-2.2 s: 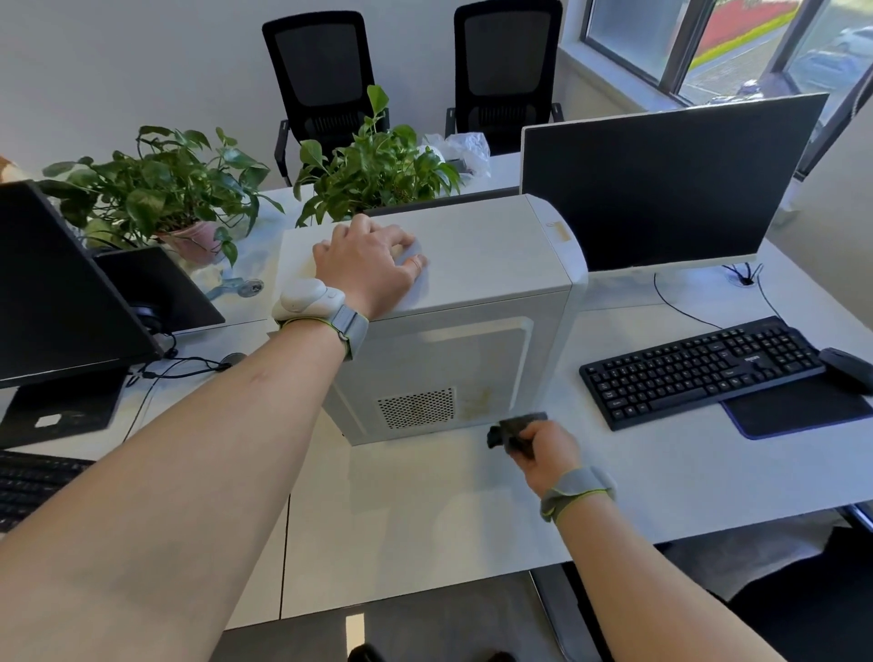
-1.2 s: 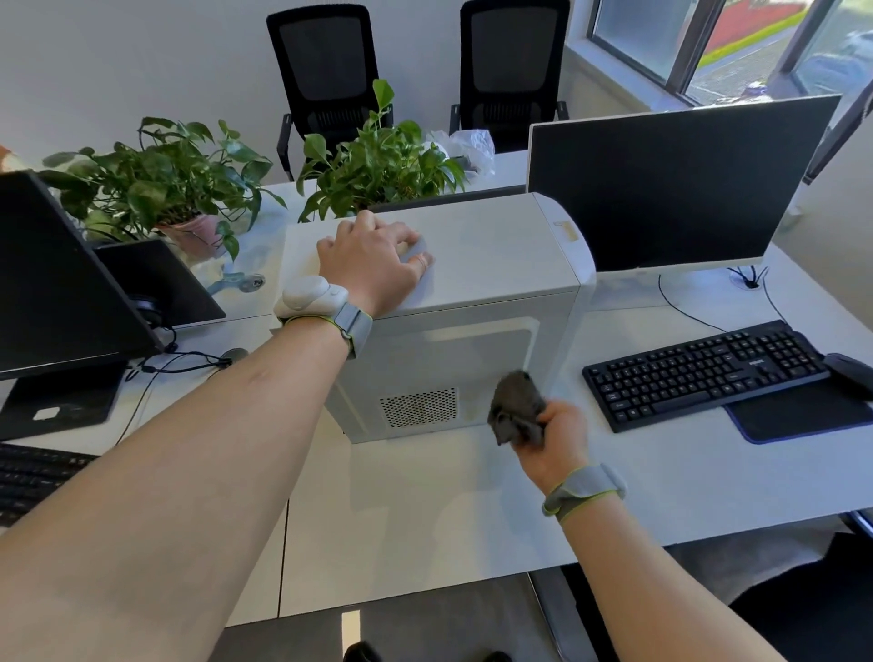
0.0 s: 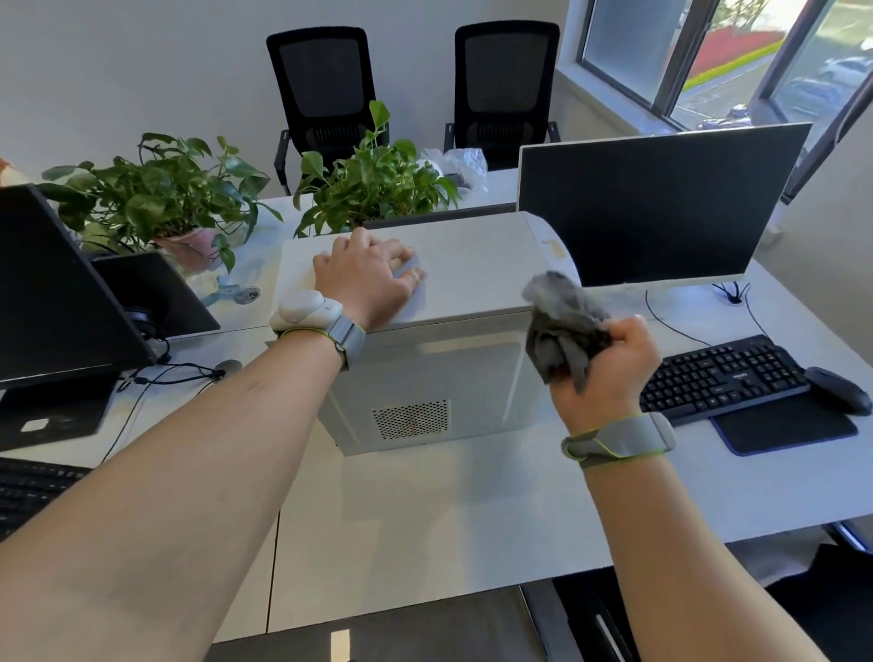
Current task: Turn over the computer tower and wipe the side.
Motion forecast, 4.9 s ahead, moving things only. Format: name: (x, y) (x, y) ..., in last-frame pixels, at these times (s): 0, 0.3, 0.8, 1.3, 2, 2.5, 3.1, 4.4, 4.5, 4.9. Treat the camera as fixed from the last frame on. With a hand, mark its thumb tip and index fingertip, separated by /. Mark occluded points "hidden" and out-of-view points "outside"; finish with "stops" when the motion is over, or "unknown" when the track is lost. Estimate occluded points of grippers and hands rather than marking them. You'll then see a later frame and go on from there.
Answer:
dark gray cleaning cloth: (563, 329) (498, 457) (436, 420) (450, 436) (422, 370) (491, 340) (375, 360) (369, 442) (388, 441) (392, 442)
left hand: (419, 264)/(409, 253) (419, 264)/(410, 253) (419, 265)/(409, 252) (419, 262)/(409, 249) (414, 269)/(411, 252) (376, 287)/(398, 270) (371, 294)/(389, 267) (368, 294)/(392, 277) stops
right hand: (596, 326)/(592, 332) (520, 450)/(494, 440) (438, 421)/(438, 409) (463, 434)/(455, 422) (400, 388)/(423, 363) (472, 357)/(505, 331) (388, 386)/(390, 342) (374, 447)/(381, 436) (396, 445)/(407, 439) (390, 448)/(391, 440)

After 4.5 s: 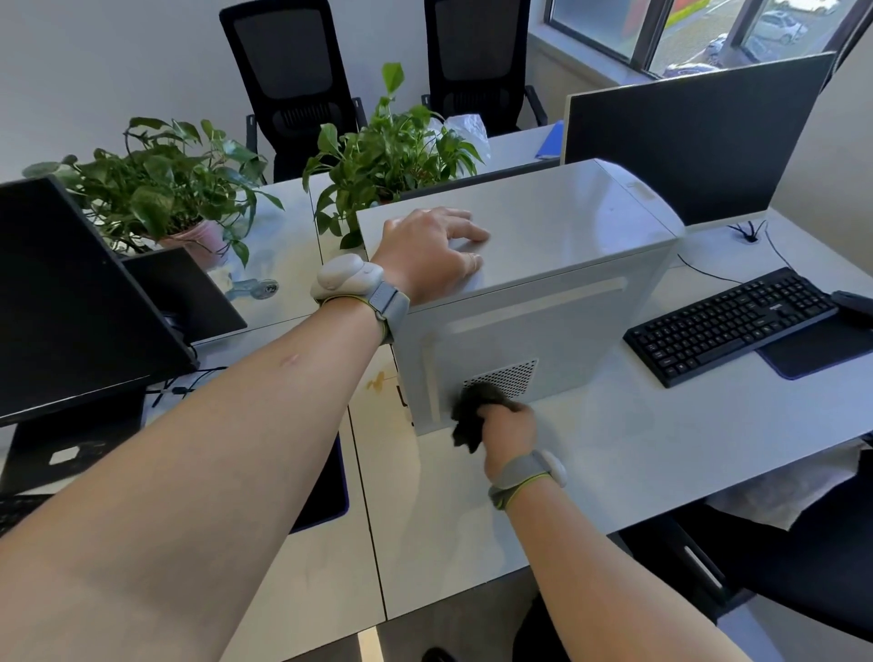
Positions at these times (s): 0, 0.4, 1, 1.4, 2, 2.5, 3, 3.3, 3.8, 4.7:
dark gray cleaning cloth: (476, 411) (477, 412) (446, 425) (539, 408) (427, 434) (521, 399) (533, 400) (537, 398) (406, 390) (499, 225)
left hand: (481, 254)/(491, 234) (480, 255)/(492, 236) (485, 252)/(489, 235) (483, 314)/(506, 225) (474, 298)/(504, 215) (476, 297)/(506, 215) (479, 298)/(506, 216) (479, 298)/(506, 217) (491, 288)/(504, 217) (454, 175)/(456, 188)
right hand: (487, 414)/(494, 406) (476, 419)/(476, 410) (452, 437)/(447, 424) (536, 406)/(563, 400) (442, 452)/(438, 437) (519, 414)/(523, 399) (551, 413)/(540, 406) (540, 381)/(559, 362) (423, 390)/(426, 388) (479, 257)/(475, 223)

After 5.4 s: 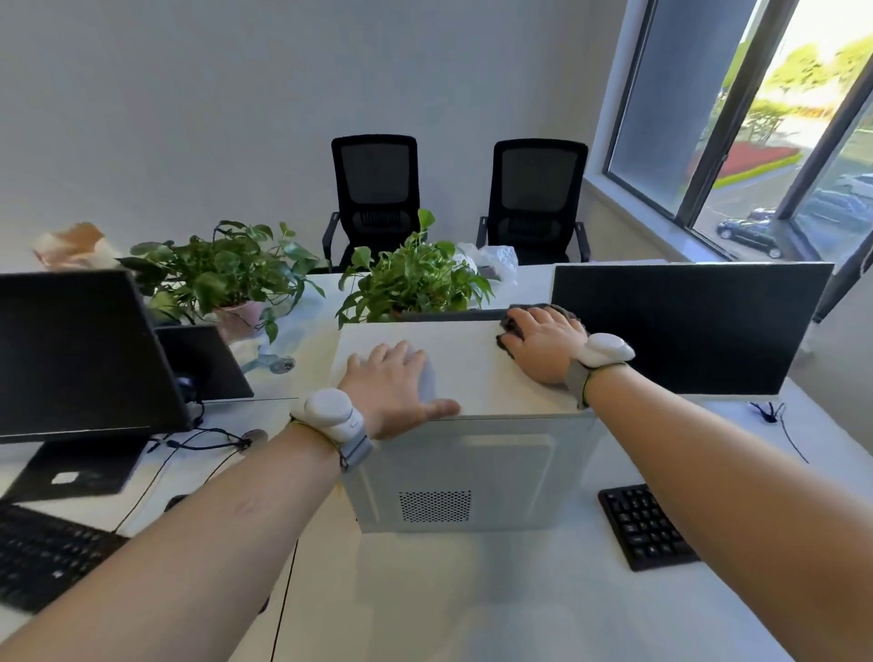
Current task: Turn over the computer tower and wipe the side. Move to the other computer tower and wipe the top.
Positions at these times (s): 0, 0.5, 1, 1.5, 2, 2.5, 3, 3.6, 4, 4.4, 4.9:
dark gray cleaning cloth: (532, 321) (528, 346) (458, 428) (444, 417) (445, 394) (429, 399) (317, 384) outside outside outside outside
clean white computer tower: (468, 416) (469, 442) (427, 452) (417, 455) (423, 440) (402, 442) (431, 420) stops
left hand: (461, 402)/(423, 357) (427, 435)/(440, 383) (335, 373)/(321, 384) (376, 387)/(358, 349) (381, 373)/(361, 352) (363, 380)/(344, 352) (268, 390)/(277, 331) outside outside outside outside
right hand: (505, 333)/(512, 316) (518, 344)/(536, 339) (469, 414)/(490, 431) (435, 404)/(462, 423) (438, 382)/(464, 396) (425, 390)/(450, 399) (288, 300)/(320, 332) outside outside outside outside

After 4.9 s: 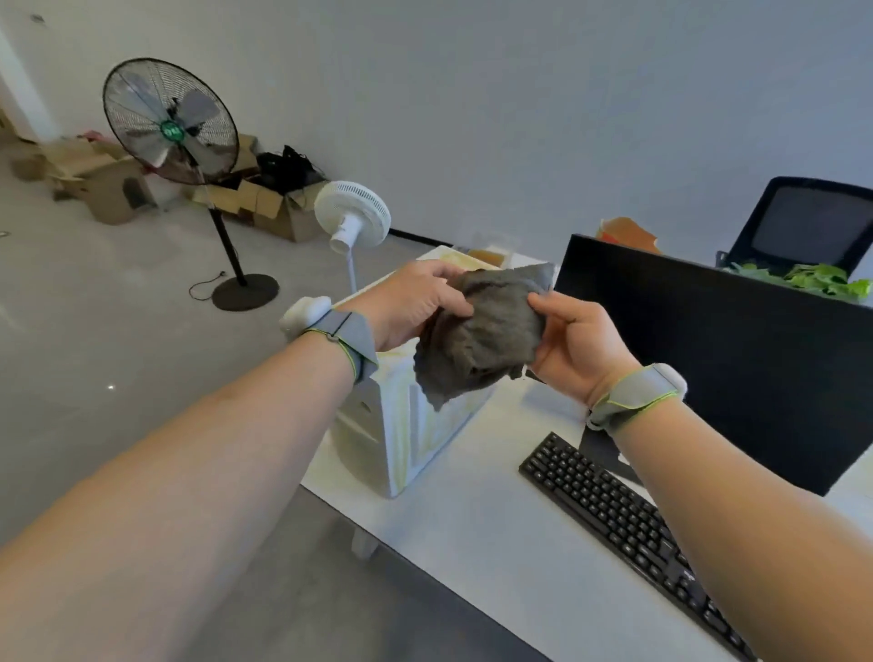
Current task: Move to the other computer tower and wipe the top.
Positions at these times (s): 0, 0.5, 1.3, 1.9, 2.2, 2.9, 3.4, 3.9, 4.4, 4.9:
dark gray cleaning cloth: (484, 329) (392, 276) (383, 243) (361, 252) (396, 312) (409, 335) (417, 342) (414, 343) (398, 359) (389, 355)
left hand: (467, 314)/(473, 290) (382, 245)/(381, 241) (364, 231)/(383, 233) (344, 245)/(372, 240) (313, 320)/(384, 260) (330, 359)/(390, 271) (317, 345)/(357, 301) (327, 337)/(365, 302) (335, 344)/(332, 307) (335, 346)/(338, 311)
right hand: (528, 306)/(502, 294) (412, 253)/(397, 244) (380, 216)/(440, 201) (363, 227)/(376, 225) (392, 318)/(401, 302) (400, 323)/(414, 329) (415, 340)/(421, 345) (412, 346)/(412, 351) (402, 356)/(400, 364) (384, 354)/(389, 356)

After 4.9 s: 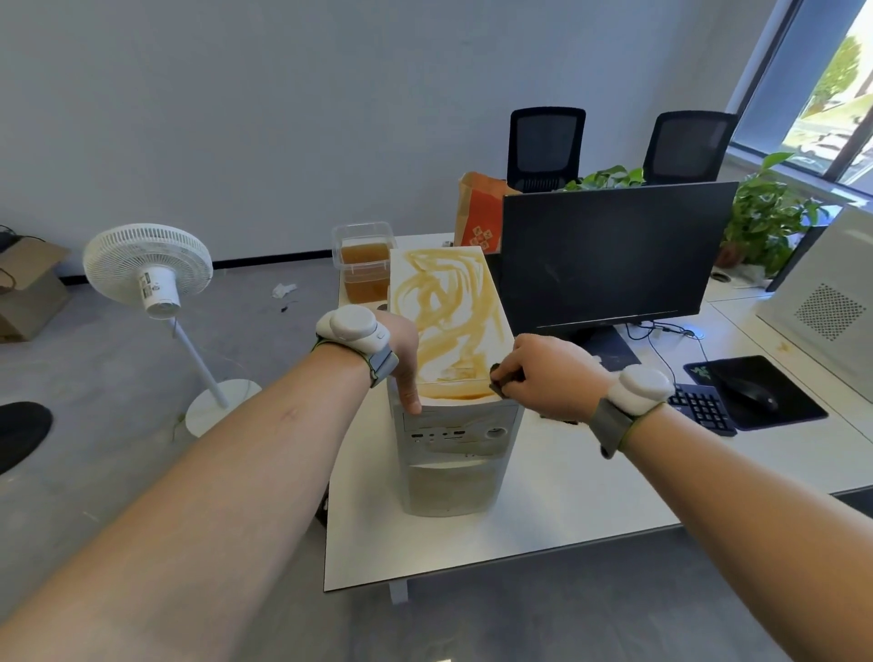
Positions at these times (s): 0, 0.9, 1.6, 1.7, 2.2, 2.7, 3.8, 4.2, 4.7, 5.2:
dark gray cleaning cloth: (501, 378) (489, 366) (509, 381) (512, 358) (515, 376) (416, 372) (512, 362) (477, 366) (464, 355) (454, 367)
left hand: (422, 406)/(384, 369) (412, 406)/(388, 368) (427, 398)/(388, 370) (433, 392)/(396, 366) (425, 401)/(383, 370) (381, 379)/(371, 356) (440, 393)/(397, 362) (432, 395)/(397, 359) unknown
right hand: (501, 379)/(492, 380) (494, 368)/(484, 369) (512, 376)/(503, 380) (515, 359)/(509, 369) (521, 374)/(518, 380) (411, 378)/(404, 378) (510, 364)/(505, 367) (488, 371)/(480, 376) (469, 350)/(460, 357) (458, 368)/(450, 371)

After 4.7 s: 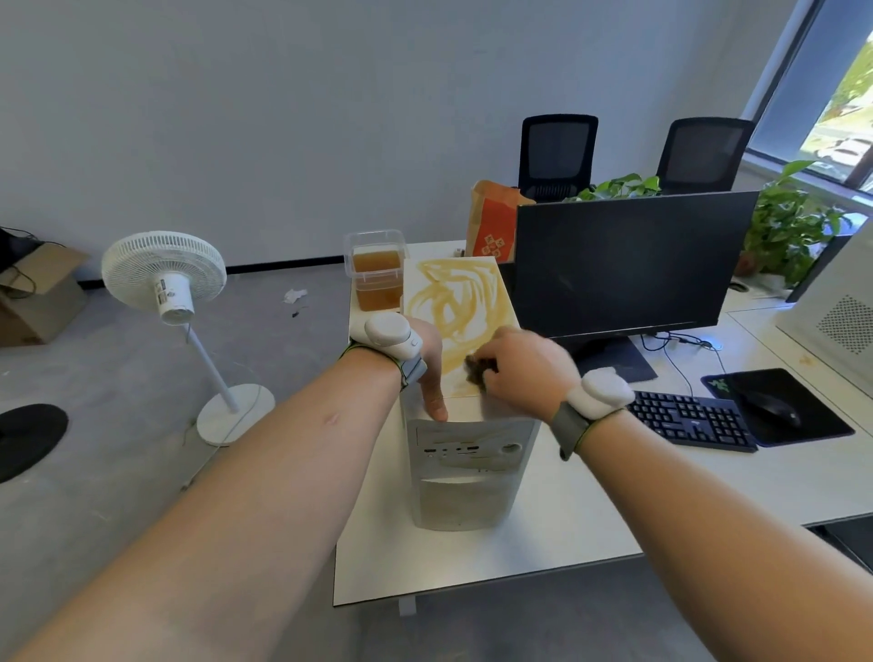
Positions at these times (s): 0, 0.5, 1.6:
dark gray cleaning cloth: (480, 370) (470, 382) (430, 378)
right hand: (485, 365)/(476, 372) (474, 384)/(465, 386) (441, 382)/(424, 377)

